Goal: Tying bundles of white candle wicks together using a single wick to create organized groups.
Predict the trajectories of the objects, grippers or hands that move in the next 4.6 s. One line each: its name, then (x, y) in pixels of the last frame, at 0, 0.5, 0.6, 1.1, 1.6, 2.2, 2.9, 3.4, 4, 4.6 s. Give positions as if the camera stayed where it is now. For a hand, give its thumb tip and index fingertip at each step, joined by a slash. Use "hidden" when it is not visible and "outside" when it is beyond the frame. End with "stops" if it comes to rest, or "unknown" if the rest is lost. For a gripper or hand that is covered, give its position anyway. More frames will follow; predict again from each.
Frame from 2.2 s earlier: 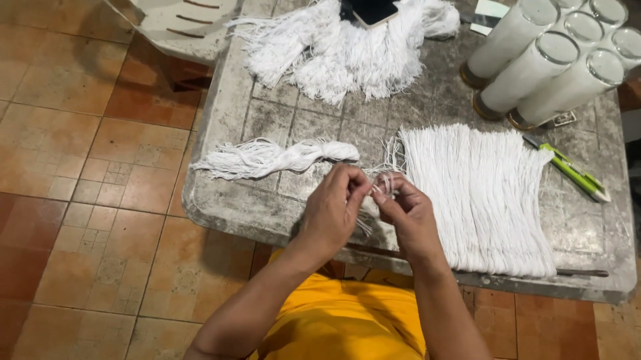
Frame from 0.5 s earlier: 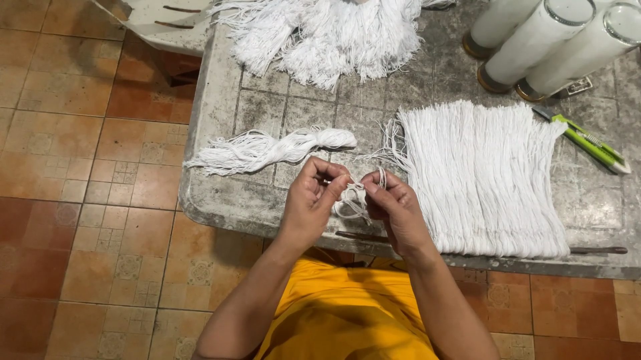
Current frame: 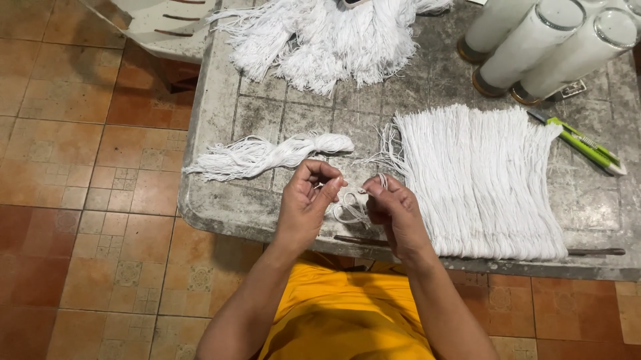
thin bunch of white wicks: (357, 200) (358, 198) (359, 198) (370, 201) (358, 204) (385, 193) (437, 194) (365, 148) (351, 165) (391, 245)
left hand: (338, 179)/(332, 174) (336, 181)/(329, 176) (335, 181)/(328, 176) (355, 211)/(355, 203) (347, 181)/(353, 180) (369, 202)/(361, 204) (322, 177)/(319, 185) (313, 161)/(313, 150) (311, 161)/(315, 150) (327, 153)/(334, 140)
right hand: (370, 187)/(364, 190) (364, 188)/(360, 190) (361, 191)/(359, 192) (366, 200)/(355, 192) (386, 192)/(361, 196) (430, 174)/(389, 149) (568, 167)/(556, 179) (340, 152)/(345, 146) (329, 182)/(333, 177) (371, 213)/(370, 203)

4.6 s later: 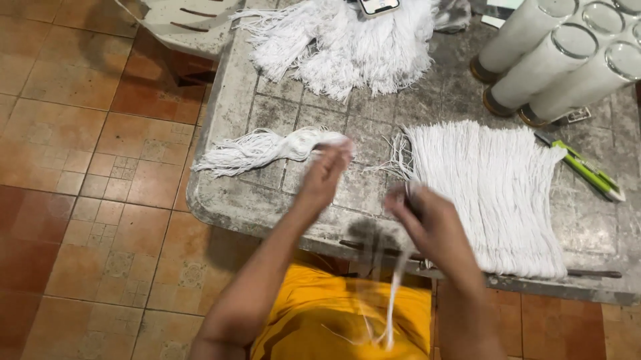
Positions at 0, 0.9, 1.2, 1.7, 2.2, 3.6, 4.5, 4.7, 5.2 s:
thin bunch of white wicks: (404, 250) (332, 184) (338, 183) (337, 186) (342, 187) (343, 194) (377, 189) stops
left hand: (346, 155)/(352, 143) (315, 186)/(319, 186) (301, 176)/(308, 171) (297, 204)/(297, 198) (293, 189)/(287, 190) (330, 198)/(324, 197) (357, 197)/(356, 188) (355, 187)/(349, 172) (365, 193)/(366, 179)
right hand: (386, 218)/(385, 207) (315, 208)/(322, 191) (320, 205)/(322, 198) (326, 199)/(329, 193) (332, 200)/(338, 196) (330, 212)/(331, 207) (358, 180)/(358, 183) (358, 182)/(358, 188) (357, 189)/(363, 195)

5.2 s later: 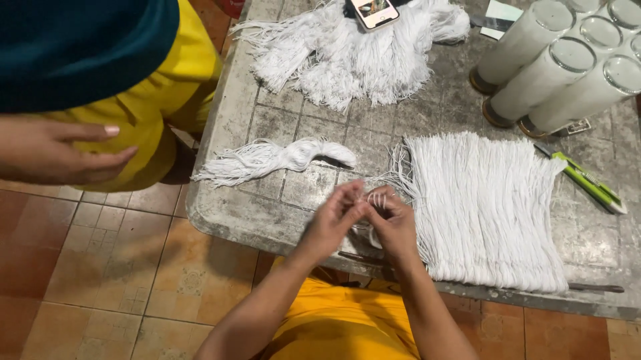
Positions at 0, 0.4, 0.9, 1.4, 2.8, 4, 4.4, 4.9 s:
thin bunch of white wicks: (376, 205) (440, 203) (460, 213) (465, 213) (387, 188) (384, 229) (395, 230) (399, 235)
left hand: (364, 210)/(365, 195) (326, 198)/(335, 201) (308, 189)/(311, 189) (305, 183)/(306, 183) (356, 190)/(351, 189) (379, 233)/(373, 223) (392, 205)/(385, 202) (398, 213)/(395, 213)
right hand: (356, 205)/(362, 210) (429, 175)/(440, 200) (464, 175)/(474, 202) (465, 179)/(476, 202) (362, 197)/(363, 191) (378, 201)/(386, 199) (391, 212)/(393, 213) (405, 210)/(398, 216)

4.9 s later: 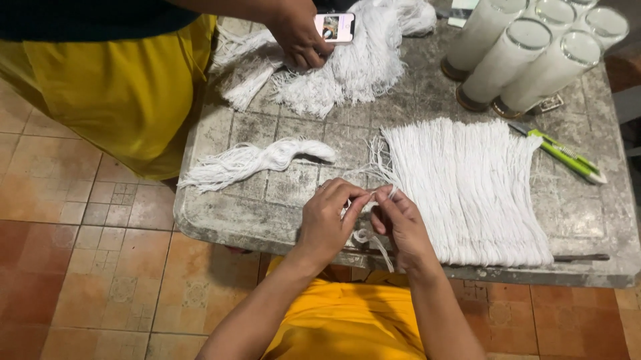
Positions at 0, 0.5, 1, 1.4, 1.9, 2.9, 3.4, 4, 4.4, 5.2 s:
thin bunch of white wicks: (373, 220) (367, 227) (367, 230) (368, 230) (362, 218) (362, 205) (363, 204) (349, 222) (351, 223) (357, 223)
left hand: (368, 198)/(365, 198) (354, 195)/(357, 203) (344, 192)/(348, 199) (344, 194)/(345, 200) (351, 201)/(348, 199) (361, 218)/(347, 217) (339, 207)/(337, 206) (341, 216)/(340, 211) stops
right hand: (378, 196)/(372, 202) (373, 204)/(373, 211) (366, 206)/(366, 207) (368, 201)/(362, 202) (353, 210)/(352, 209) (380, 186)/(362, 179) (345, 217)/(347, 191) (343, 210)/(341, 209) (344, 208)/(344, 206) (350, 212)/(352, 209)

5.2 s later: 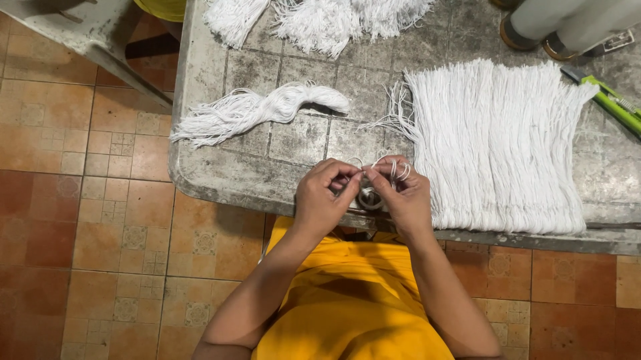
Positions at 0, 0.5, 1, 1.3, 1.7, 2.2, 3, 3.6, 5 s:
thin bunch of white wicks: (375, 186) (377, 181) (384, 178) (377, 181) (372, 181) (382, 173) (388, 175) (446, 166) (343, 98)
left hand: (359, 180)/(357, 175) (338, 165)/(341, 167) (349, 176)/(352, 178) (354, 167)/(358, 169) (343, 157)/(348, 162) (357, 179)/(359, 173) (352, 187)/(355, 183) (316, 126)/(315, 127) (301, 134)/(306, 129)
right hand: (368, 173)/(369, 170) (364, 182)/(365, 184) (375, 175)/(377, 178) (359, 185)/(363, 180) (386, 166)/(375, 167) (372, 166)/(372, 169) (435, 140)/(413, 130) (606, 138)/(584, 165) (323, 115)/(325, 99)

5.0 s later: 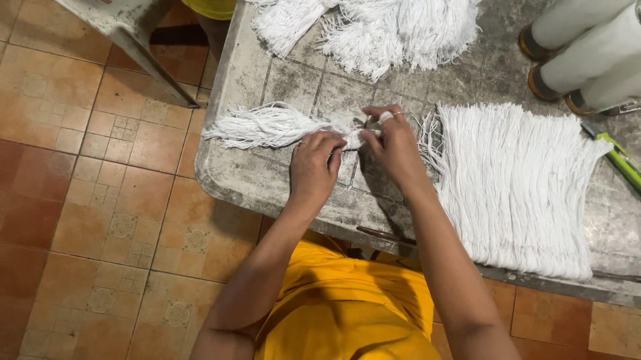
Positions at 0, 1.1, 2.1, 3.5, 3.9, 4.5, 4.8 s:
thin bunch of white wicks: (384, 122) (418, 179) (430, 153) (430, 185) (506, 287) (459, 204) (392, 187)
twisted hank of white wicks: (288, 128) (300, 125) (304, 125) (303, 123) (294, 117) stops
left hand: (339, 151)/(345, 147) (345, 142)/(345, 137) (346, 132)/(349, 124) (360, 146)/(360, 139) (361, 125)/(369, 114) (306, 172)/(305, 167) (295, 175)/(292, 170)
right hand: (361, 135)/(365, 120) (399, 167)/(412, 157) (400, 154)/(406, 148) (402, 172)/(425, 174) (498, 266)/(487, 266) (464, 189)/(476, 182) (340, 188)/(345, 175)

